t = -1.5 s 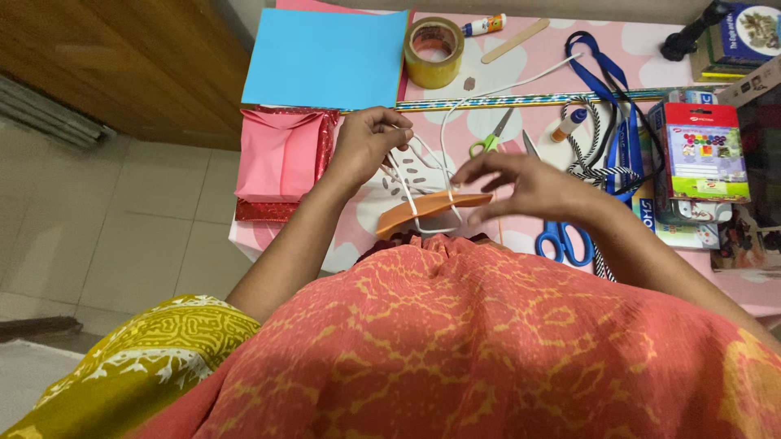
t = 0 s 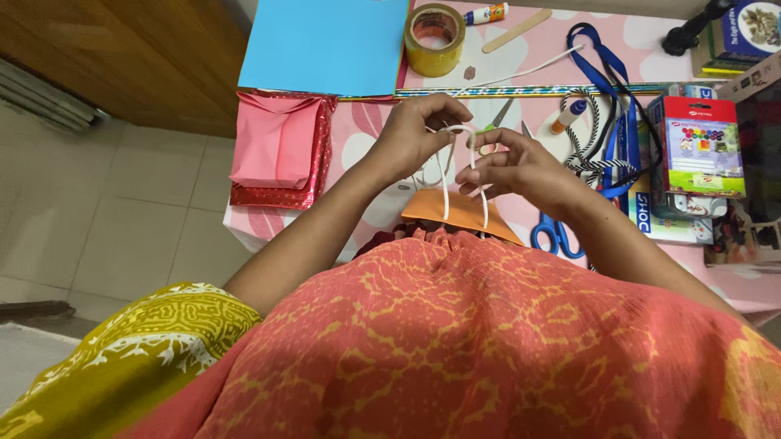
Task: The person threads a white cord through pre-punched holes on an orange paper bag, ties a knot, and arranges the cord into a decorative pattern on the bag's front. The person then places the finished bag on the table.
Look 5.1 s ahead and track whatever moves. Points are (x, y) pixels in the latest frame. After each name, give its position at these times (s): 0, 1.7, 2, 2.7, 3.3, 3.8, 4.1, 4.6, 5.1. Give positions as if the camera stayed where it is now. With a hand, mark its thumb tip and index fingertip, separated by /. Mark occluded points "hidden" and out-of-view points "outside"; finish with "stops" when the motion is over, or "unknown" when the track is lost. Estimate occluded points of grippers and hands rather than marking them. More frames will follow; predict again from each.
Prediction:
orange paper bag: (461, 212) (474, 190) (464, 179) (436, 186) (434, 182) (425, 171) (442, 146) (460, 139) (454, 154)
white cord: (466, 132) hidden (509, 106) (468, 144) (462, 146) (448, 158) (437, 164) (436, 155) (429, 171)
left hand: (454, 136)/(465, 118) (438, 197)/(466, 177) (424, 176)/(448, 151) (427, 150)/(440, 125) (446, 151)/(422, 175) (453, 180)/(425, 184) (425, 141)/(411, 150) (438, 127)/(432, 129) (431, 124)/(426, 126)

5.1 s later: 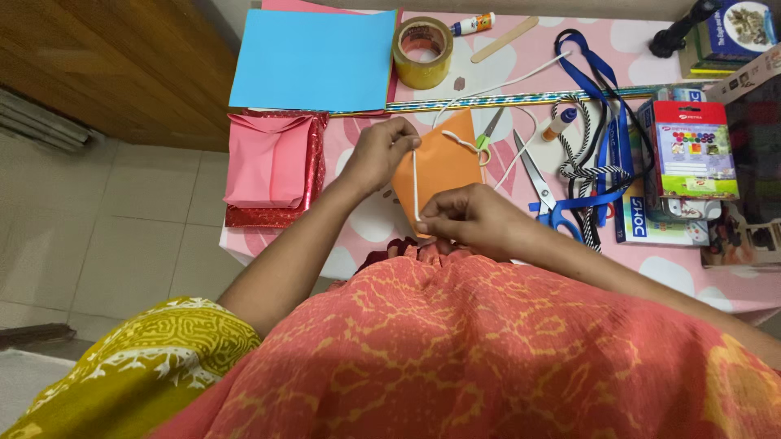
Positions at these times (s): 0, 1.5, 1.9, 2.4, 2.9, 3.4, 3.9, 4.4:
orange paper bag: (439, 168) (426, 172) (426, 172) (426, 172) (402, 159) (410, 174) (405, 145) (439, 142)
white cord: (416, 185) (393, 195) (391, 201) (405, 175) (439, 172) (407, 176) (421, 194) (514, 87)
left hand: (416, 139)/(412, 141) (377, 138)/(377, 126) (393, 170)/(382, 170) (411, 128)/(413, 157) (384, 112)/(394, 124) (401, 102)/(402, 110) (378, 148)/(385, 153) (392, 124)/(390, 140)
right hand: (423, 228)/(425, 238) (451, 143)/(450, 118) (444, 147)/(451, 137) (428, 153)/(425, 145) (512, 207)/(498, 215) (455, 202)/(440, 164) (489, 223)/(483, 218) (595, 67)/(596, 77)

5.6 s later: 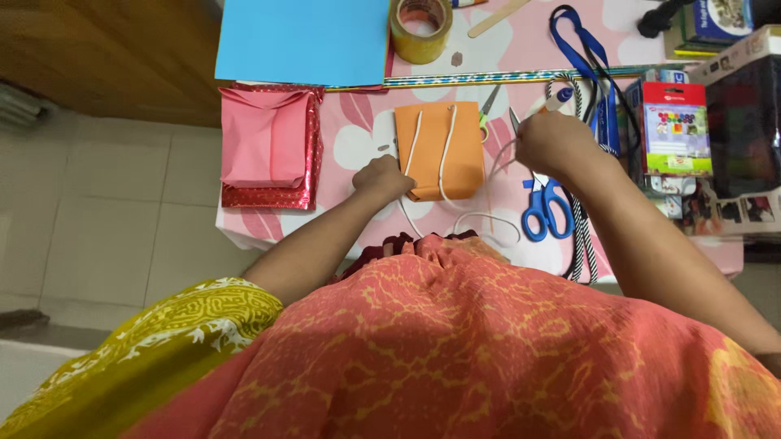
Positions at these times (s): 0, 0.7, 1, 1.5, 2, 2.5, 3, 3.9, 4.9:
white cord: (444, 195) (425, 180) (425, 201) (451, 203) (458, 181) (435, 179) (436, 183) (458, 160) (411, 126)
left hand: (413, 188)/(392, 177) (375, 169)/(368, 172) (382, 167)/(382, 168) (334, 150)/(343, 146) (470, 207)/(466, 208) (431, 137)/(434, 143) (434, 148)/(439, 151) (420, 31)/(426, 59) (339, 124)/(325, 115)
right hand: (528, 148)/(532, 149) (425, 192)/(443, 189) (438, 184)/(446, 179) (491, 158)/(492, 146) (463, 166)/(456, 181) (445, 201)/(446, 204) (448, 210)/(454, 212) (474, 232)/(479, 228) (508, 161)/(508, 143)

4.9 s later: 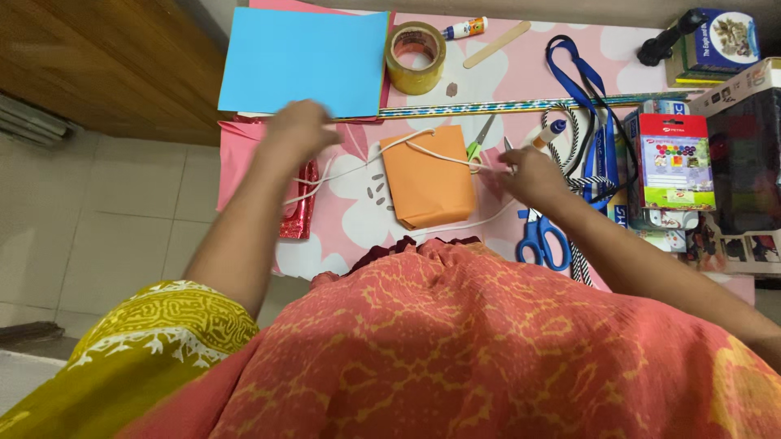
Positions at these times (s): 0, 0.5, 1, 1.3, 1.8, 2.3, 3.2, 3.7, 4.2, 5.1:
orange paper bag: (428, 177) (428, 177) (428, 177) (428, 177) (424, 189) (428, 208) (449, 218) (450, 222) (455, 215) (524, 67)
white cord: (409, 144) (413, 156) (415, 158) (405, 157) (429, 163) (431, 148) (440, 193) (441, 208) (434, 190) (506, 120)
left hand: (340, 142)/(327, 133) (399, 147)/(398, 143) (409, 153)/(406, 147) (399, 161)/(394, 155) (420, 164)/(423, 173) (431, 160)/(426, 152) (439, 191)/(438, 189) (436, 211)/(437, 202) (424, 175)/(427, 177) (439, 246)/(450, 218)
right hand: (502, 178)/(501, 161) (447, 174)/(451, 169) (440, 174)/(439, 169) (449, 175)/(452, 174) (440, 166)/(439, 156) (443, 149)/(449, 162) (461, 183)/(451, 184) (451, 195)/(451, 183) (444, 206)/(471, 145) (577, 34)/(575, 25)

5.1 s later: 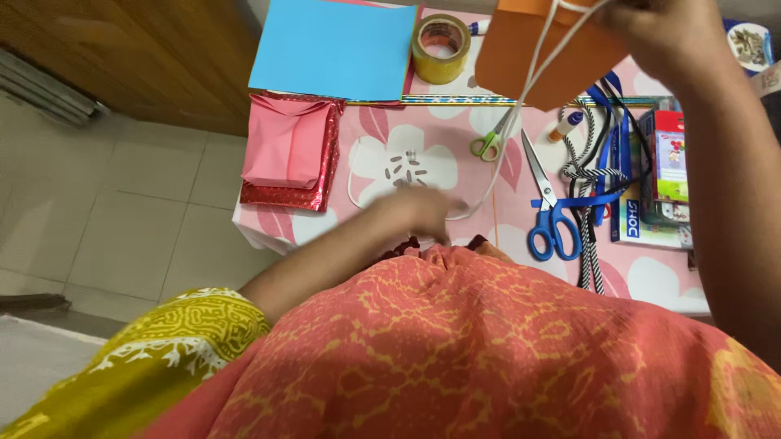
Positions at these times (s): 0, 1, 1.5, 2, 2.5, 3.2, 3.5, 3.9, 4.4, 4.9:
orange paper bag: (543, 46) (470, 26) (401, 55) (442, 189) (441, 201) (450, 201) (455, 205) (455, 203) (447, 160) (450, 119)
white cord: (522, 104) (465, 95) (465, 101) (498, 59) (466, 122) (474, 130) (470, 142) (468, 149) (457, 175) (473, 147)
left hand: (449, 233)/(460, 205) outside (359, 7)/(372, 8) (421, 152)/(427, 158) (426, 166)/(426, 169) (441, 173)/(444, 168) (442, 182)/(446, 177) (445, 176)/(445, 170) (425, 122)/(423, 116) (428, 81)/(429, 74)
right hand: (601, 12)/(599, 2) (470, 188)/(465, 188) (630, 186)/(620, 188) outside (471, 130)/(476, 124) (463, 185)/(473, 176) (460, 179)/(469, 180) (462, 186)/(459, 163) (476, 196)/(468, 188) (495, 177)/(500, 170)

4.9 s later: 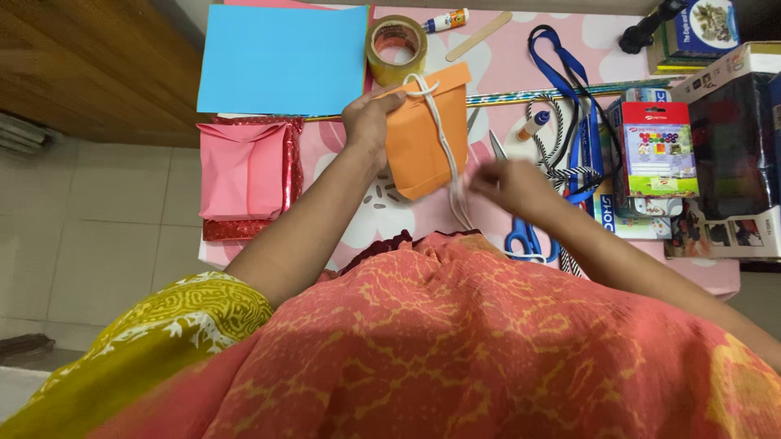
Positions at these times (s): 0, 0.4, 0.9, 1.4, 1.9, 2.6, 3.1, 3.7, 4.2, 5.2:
orange paper bag: (425, 132) (431, 161) (418, 175) (416, 190) (402, 205) (431, 173) (427, 191) (426, 180) (411, 168) (407, 172)
white cord: (449, 159) (440, 157) (440, 198) (429, 216) (424, 217) (428, 215) (455, 187) (462, 193) (441, 200) (427, 207)
left hand: (401, 96)/(402, 89) (412, 115)/(413, 107) (393, 133)/(394, 128) (391, 140)/(391, 140) (428, 166)/(405, 167) (434, 117)/(423, 121) (403, 190)/(411, 143) (397, 179)/(422, 146) (377, 132)/(388, 109) (426, 199)/(421, 186)
right hand: (471, 187)/(477, 180) (438, 151)/(446, 151) (446, 198)/(433, 204) (432, 217)/(421, 220) (429, 221)/(418, 222) (437, 231)/(430, 234) (466, 195)/(456, 198) (472, 194)/(461, 198) (452, 205)/(439, 210) (443, 210)/(442, 199)

